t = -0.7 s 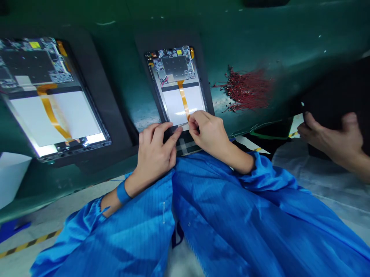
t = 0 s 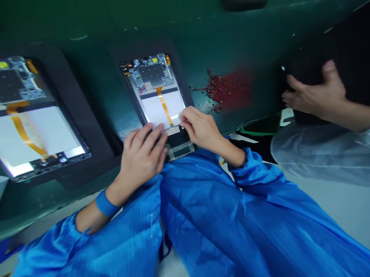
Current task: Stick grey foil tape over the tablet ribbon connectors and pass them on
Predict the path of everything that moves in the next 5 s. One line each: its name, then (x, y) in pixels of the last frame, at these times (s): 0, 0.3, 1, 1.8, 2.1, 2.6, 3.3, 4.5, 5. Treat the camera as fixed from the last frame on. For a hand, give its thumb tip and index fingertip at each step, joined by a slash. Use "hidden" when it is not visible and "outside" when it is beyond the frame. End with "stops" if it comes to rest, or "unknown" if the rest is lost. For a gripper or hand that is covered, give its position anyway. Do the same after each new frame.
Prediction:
open tablet on black foam tray: (155, 94) (155, 94) (155, 94) (155, 94) (155, 94) (155, 94) (150, 97) outside outside
grey foil tape strip: (172, 131) hidden hidden (163, 134) (163, 134) (163, 134) (161, 133) outside outside
left hand: (168, 149)/(175, 131) (178, 148)/(185, 127) (198, 91)/(196, 94) (162, 150)/(161, 142) (166, 149)/(167, 141) (165, 149)/(176, 138) (160, 138)/(136, 109) outside unknown
right hand: (185, 123)/(182, 125) (198, 89)/(197, 91) (203, 86)/(203, 95) (178, 135)/(178, 136) (177, 135)/(178, 137) (176, 134)/(178, 137) (182, 106)/(188, 107) outside outside

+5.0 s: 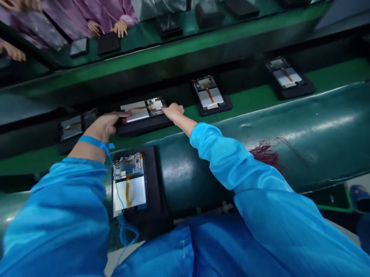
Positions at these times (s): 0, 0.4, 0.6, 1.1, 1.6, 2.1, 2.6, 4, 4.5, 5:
open tablet on black foam tray: (143, 110) (178, 166) (191, 177) stops
white backing sheet of foil tape: (103, 224) (103, 224) (103, 224) (103, 224) (103, 224) (103, 224) (103, 224) (103, 224) (62, 235) outside
left hand: (134, 99)/(131, 108) (189, 220)/(193, 215) (200, 240)/(208, 227) (205, 190)/(205, 187) (215, 188)/(213, 192) (209, 203)/(207, 208) (199, 209)/(199, 205) (160, 231)/(156, 218) (66, 270)/outside unknown
right hand: (159, 107)/(165, 108) (187, 113)/(189, 117) (201, 141)/(204, 139) (221, 169)/(220, 172) (219, 189)/(221, 187) (207, 207)/(210, 202) (217, 204)/(217, 207) (217, 197)/(212, 196) (62, 240)/(70, 213) outside

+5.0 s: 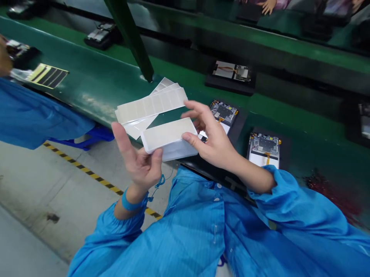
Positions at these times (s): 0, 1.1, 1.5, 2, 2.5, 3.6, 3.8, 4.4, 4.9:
white backing sheet of foil tape: (170, 139) (192, 135) (179, 159) (184, 170) (187, 170) (192, 173) (193, 174) (164, 141) (209, 150)
grey foil tape strip: hidden hidden hidden hidden hidden (195, 159) (197, 159) (236, 144) (256, 155)
right hand: (183, 137)/(183, 110) (201, 163)/(192, 148) (212, 161)/(207, 157) (215, 156)/(210, 155) (218, 157)/(209, 151) (214, 160)/(204, 160) (213, 160)/(208, 156) (242, 138)/(236, 142) (261, 156)/(260, 158)

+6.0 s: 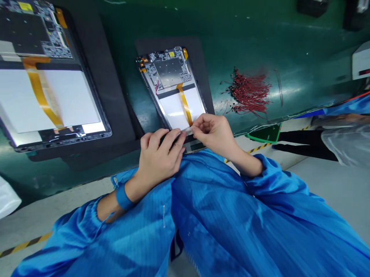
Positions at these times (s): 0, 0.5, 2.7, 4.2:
open tablet on black foam tray: hidden hidden outside (166, 75)
white backing sheet of foil tape: (8, 197) (8, 197) hidden outside
grey foil tape strip: (187, 132) (185, 132) outside outside
left hand: (182, 149)/(188, 133) (182, 149)/(188, 134) outside unknown
right hand: (191, 131)/(195, 132) (192, 130)/(194, 132) outside unknown

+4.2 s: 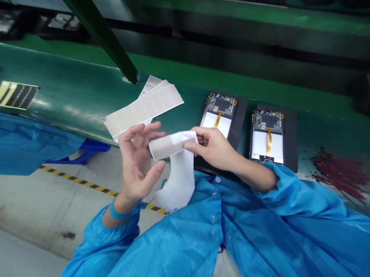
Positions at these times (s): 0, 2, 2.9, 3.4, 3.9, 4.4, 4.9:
white backing sheet of foil tape: (176, 163) (191, 130) stops
right hand: (178, 150)/(189, 146) (272, 155)/(270, 159) (267, 156)/(268, 158) (356, 168)/(359, 181) (312, 171)/(304, 173) (306, 176)/(302, 171) (284, 159)/(278, 161)

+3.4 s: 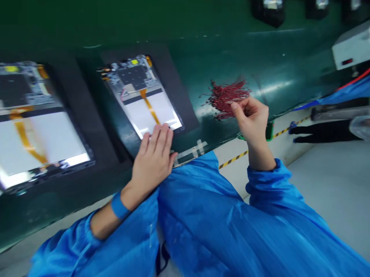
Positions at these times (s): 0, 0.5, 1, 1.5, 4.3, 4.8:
open tablet on black foam tray: (32, 123) (32, 123) (32, 123) (32, 123) (106, 106) (103, 106)
grey foil tape strip: (167, 88) (181, 12) stops
left hand: (177, 153)/(174, 129) (185, 147)/(191, 138) (202, 140)/(195, 144) (163, 146)/(162, 136) (103, 129)/(70, 105) (172, 140)/(171, 135)
right hand: (233, 103)/(239, 113) (212, 119)/(209, 123) (198, 140)/(194, 137) (181, 127)/(180, 130) (204, 97)/(200, 100) (181, 122)/(182, 127)

